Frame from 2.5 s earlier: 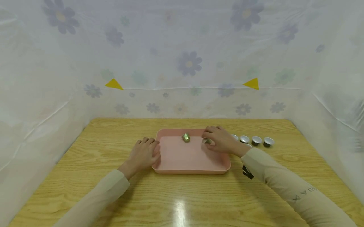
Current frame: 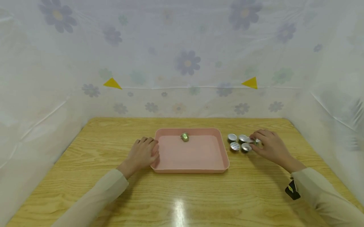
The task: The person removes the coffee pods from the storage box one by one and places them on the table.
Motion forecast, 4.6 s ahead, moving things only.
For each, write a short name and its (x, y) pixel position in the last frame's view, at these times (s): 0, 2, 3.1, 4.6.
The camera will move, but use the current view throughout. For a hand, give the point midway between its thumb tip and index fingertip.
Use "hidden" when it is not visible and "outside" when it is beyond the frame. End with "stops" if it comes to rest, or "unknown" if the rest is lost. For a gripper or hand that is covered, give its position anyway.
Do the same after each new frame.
green coffee pod with silver foil lid: (253, 141) (257, 148) stops
right hand: (252, 143) (261, 152) (262, 152) (256, 145)

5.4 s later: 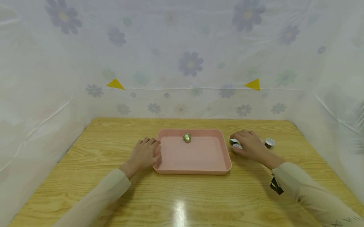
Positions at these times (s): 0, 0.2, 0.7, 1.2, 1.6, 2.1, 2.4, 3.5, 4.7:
right hand: (232, 144) (227, 144) (216, 142) (207, 140) (201, 138) (194, 137) (191, 137) (186, 139) (185, 143)

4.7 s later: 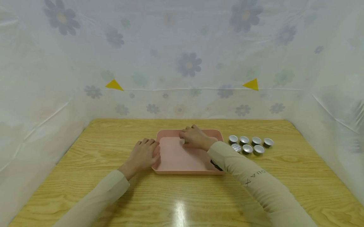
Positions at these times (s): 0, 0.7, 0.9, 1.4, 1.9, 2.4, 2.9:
green coffee pod with silver foil lid: (183, 141) (184, 142) (184, 142) (185, 138) (189, 134) (199, 135) hidden
right hand: (184, 143) (183, 142) (183, 142) (185, 139) (189, 136) (198, 136) unknown

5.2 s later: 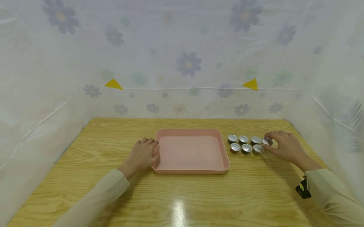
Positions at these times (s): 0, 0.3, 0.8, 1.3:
green coffee pod with silver foil lid: (267, 142) (270, 145) (271, 150) (270, 151)
right hand: (266, 143) (270, 145) (271, 151) (270, 152)

